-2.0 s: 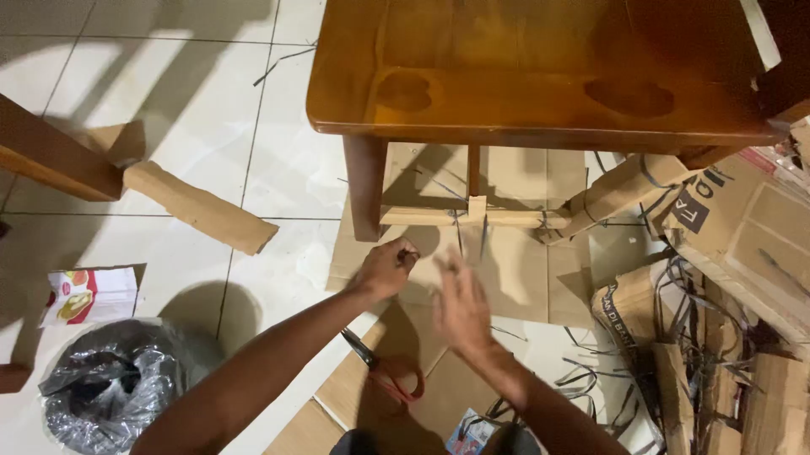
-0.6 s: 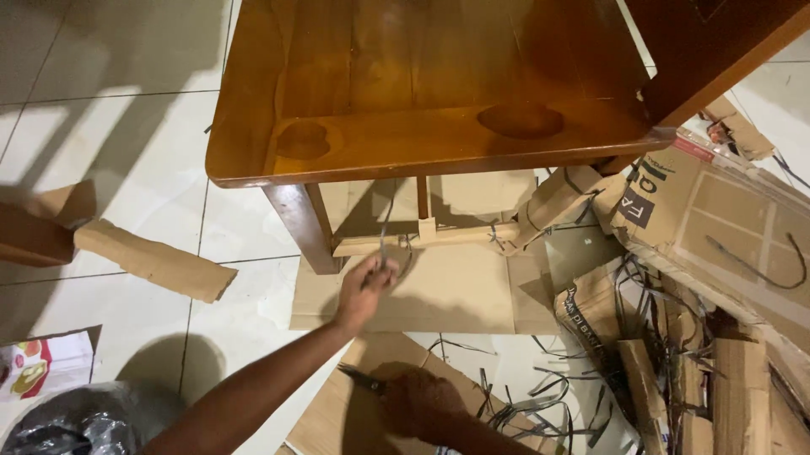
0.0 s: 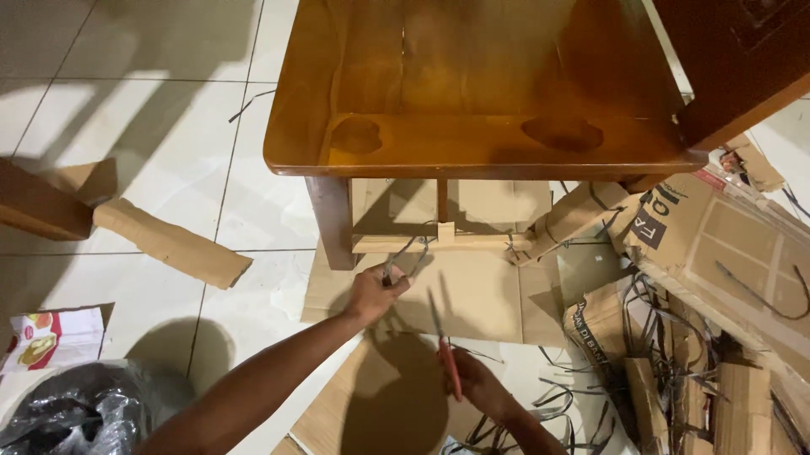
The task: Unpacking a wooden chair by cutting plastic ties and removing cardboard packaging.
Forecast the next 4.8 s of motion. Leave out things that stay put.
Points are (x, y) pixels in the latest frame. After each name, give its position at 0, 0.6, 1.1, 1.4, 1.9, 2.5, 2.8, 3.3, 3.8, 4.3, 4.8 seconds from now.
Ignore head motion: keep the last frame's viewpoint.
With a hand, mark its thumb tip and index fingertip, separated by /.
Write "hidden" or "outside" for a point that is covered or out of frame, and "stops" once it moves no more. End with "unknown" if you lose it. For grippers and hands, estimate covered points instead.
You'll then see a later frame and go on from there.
red-handled scissors: (445, 350) (448, 307) (442, 298) (449, 311) (423, 374) (439, 399) stops
glossy wooden chair: (475, 82) (475, 82) (475, 82) (475, 82) (475, 82) (475, 82) (475, 82) (493, 87) (501, 63) (500, 90) (504, 83)
black plastic tie offcut: (399, 259) (396, 260) (393, 261) (394, 280) (416, 420) hidden hidden hidden hidden hidden hidden
large flat cardboard sheet: (462, 284) (462, 284) (462, 284) (462, 284) (462, 284) (462, 284) (462, 284) (462, 284) (466, 284) (489, 297) (477, 295)
left hand: (406, 285)/(403, 288) (406, 281)/(409, 286) (405, 278)/(405, 286) (400, 310)/(404, 314) (393, 433)/(387, 430) (393, 348)/(391, 339) (367, 279)/(330, 234) (383, 273)/(366, 237) (423, 275)/(406, 254) (444, 310)/(427, 295) (422, 323)/(401, 288)
right hand: (451, 383)/(439, 356) (451, 325)/(440, 324) (447, 307)/(439, 318) (456, 323)/(438, 319) (437, 404)/(436, 385) (475, 391)/(475, 364) (653, 241)/(721, 229) (651, 205)/(690, 202) (661, 144)/(678, 137) (649, 149)/(673, 129) (651, 211)/(637, 174)

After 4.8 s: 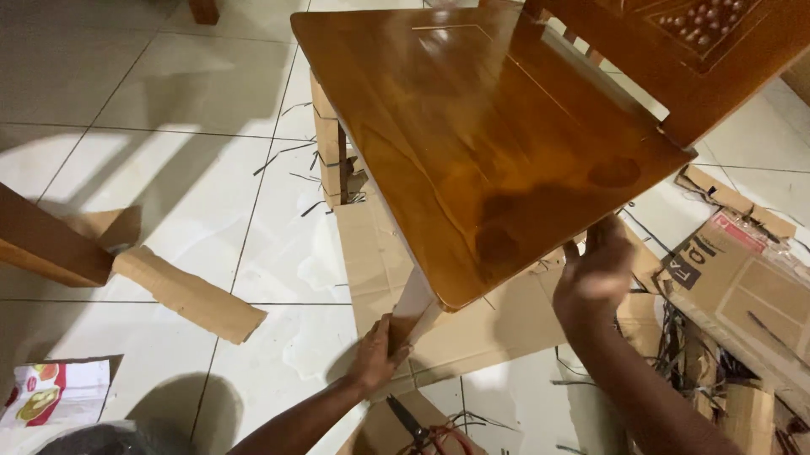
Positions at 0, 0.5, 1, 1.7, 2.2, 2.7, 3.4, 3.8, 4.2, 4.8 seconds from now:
glossy wooden chair: (487, 133) (498, 115) (495, 111) (486, 116) (461, 108) stops
curved brown cardboard sleeve: (749, 417) (749, 417) (749, 417) (749, 417) (749, 417) (749, 417) outside outside outside (637, 377)
large flat cardboard sheet: (462, 322) (418, 261) (431, 256) (429, 237) stops
left hand: (409, 348)/(392, 314) (418, 345)/(404, 310) (428, 341)/(428, 307) (439, 346)/(430, 304) (473, 392)/(469, 370) (570, 441)/(574, 435) outside outside outside (544, 371)/(545, 344)
right hand: (601, 237)/(590, 209) (589, 177)/(595, 176) (573, 232)/(563, 217) (459, 304)/(475, 282) (482, 331)/(492, 310) outside outside outside outside (583, 386)/(594, 363)

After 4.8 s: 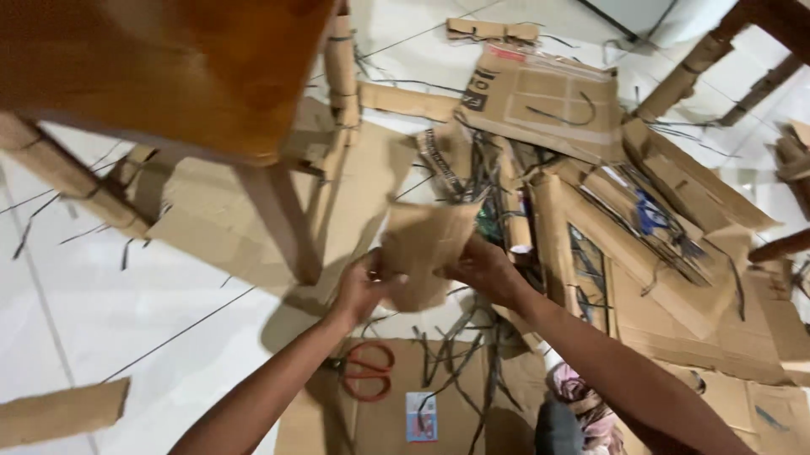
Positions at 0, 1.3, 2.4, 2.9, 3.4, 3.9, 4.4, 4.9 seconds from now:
curved brown cardboard sleeve: (427, 250) (297, 225) (305, 211) (308, 209) (301, 217) (308, 238) (322, 228) (322, 228)
cardboard strip with blue label: (485, 279) (485, 279) (485, 279) (485, 279) (485, 279) (485, 279) (485, 279) (503, 279)
left hand: (409, 283)/(402, 260) (335, 238)/(287, 229) (340, 229)/(316, 214) (344, 230)/(294, 210) (341, 231)/(261, 220) (343, 261)/(275, 268) (357, 267)/(313, 275) (416, 286)/(413, 282)
right hand: (437, 277)/(439, 252) (327, 255)/(322, 228) (347, 259)/(337, 227) (383, 299)/(373, 284) (412, 289)/(402, 271) (451, 291)/(444, 280) (505, 273)/(499, 271) (472, 269)/(467, 267)

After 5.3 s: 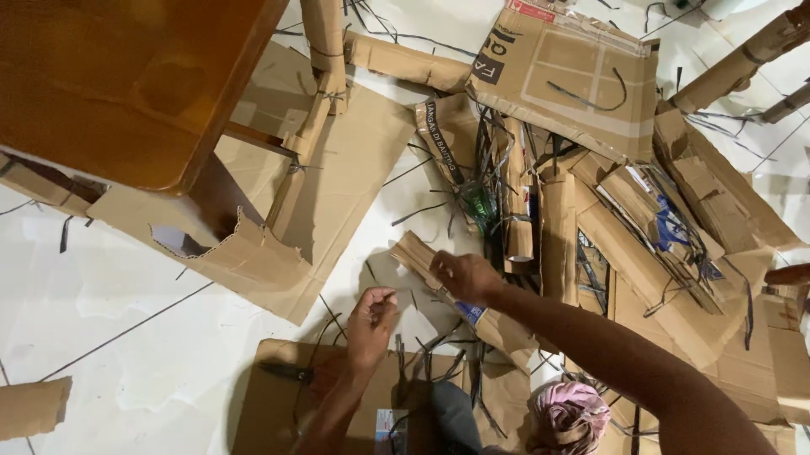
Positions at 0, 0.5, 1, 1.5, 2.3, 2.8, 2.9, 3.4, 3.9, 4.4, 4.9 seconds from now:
long black plastic tie: hidden hidden hidden hidden hidden (464, 210) (460, 208) (414, 265) (412, 287) (384, 279) (366, 268)
left hand: (395, 301)/(393, 293) (393, 298)/(392, 289) (379, 286)/(382, 278) (421, 276)/(413, 258) (408, 280)/(400, 260) (410, 293)/(407, 274) (407, 292)/(406, 276) (405, 297)/(401, 283) (400, 268)/(410, 271) (332, 250)/(340, 243) (333, 276)/(338, 270)
right hand: (437, 271)/(437, 269) (448, 226)/(449, 219) (393, 309)/(378, 295) (463, 226)/(463, 212) (419, 269)/(413, 248) (462, 224)/(463, 213) (462, 217)/(462, 210) (437, 284)/(422, 275) (459, 324)/(453, 329) (466, 324)/(464, 330) (423, 321)/(416, 301)

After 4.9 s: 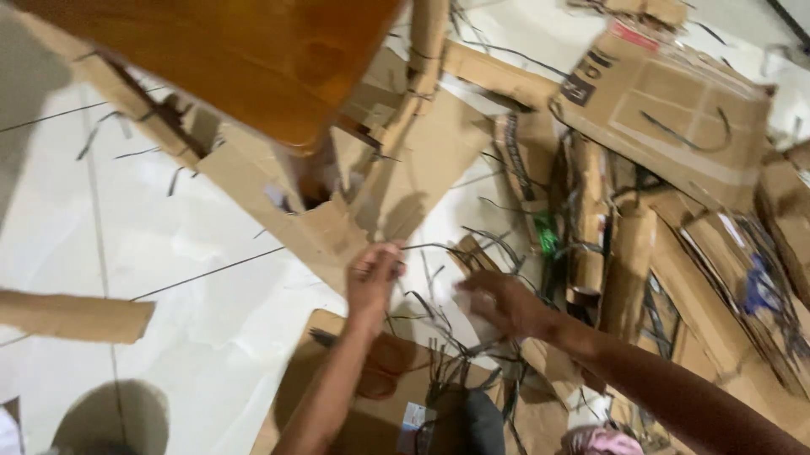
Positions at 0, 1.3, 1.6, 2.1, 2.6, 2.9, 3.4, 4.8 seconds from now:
curved brown cardboard sleeve: (323, 230) (312, 187) stops
long black plastic tie: (424, 248) (365, 178) (349, 177) (356, 184) (394, 229) (365, 209) (373, 204) (367, 204)
left hand: (393, 248)/(398, 244) (340, 204)/(273, 159) (341, 200)/(283, 156) (348, 192)/(320, 160) (348, 185)/(318, 162) (348, 183)/(303, 150) (348, 185)/(266, 135) (355, 180)/(279, 136)
right hand: (464, 311)/(462, 292) (328, 202)/(343, 153) (312, 198)/(330, 150) (335, 190)/(336, 164) (360, 149)/(348, 139) (343, 133)/(333, 126) (363, 141)/(353, 136) (349, 142)/(353, 146)

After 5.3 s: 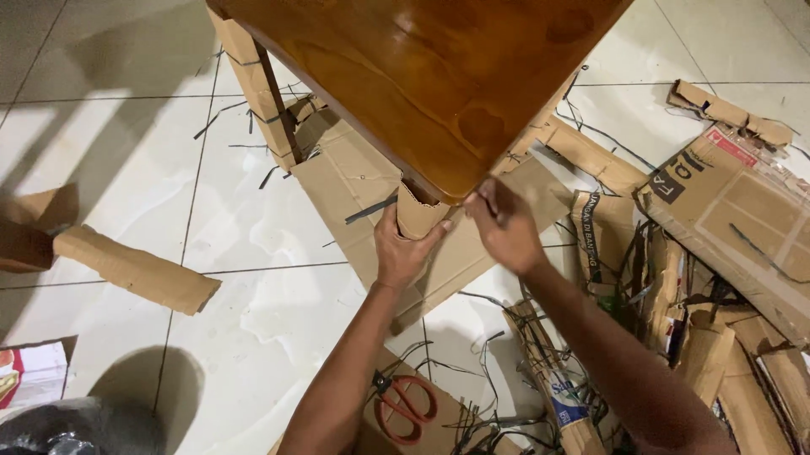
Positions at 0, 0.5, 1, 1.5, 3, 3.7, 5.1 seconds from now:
long black plastic tie: (373, 209) (367, 211) (368, 223) (395, 235) (411, 231) (421, 241) (444, 259)
left hand: (449, 227)/(415, 195) (428, 226)/(412, 190) (385, 212)/(384, 201) (401, 243)/(405, 244) (408, 246)/(407, 252) (414, 254)/(412, 259) (449, 270)/(447, 264)
right hand: (464, 203)/(466, 211) (402, 223)/(441, 210) (401, 219)/(440, 216) (408, 226)/(444, 217) (418, 313)/(407, 297) (439, 304)/(426, 290) (463, 272)/(459, 266)

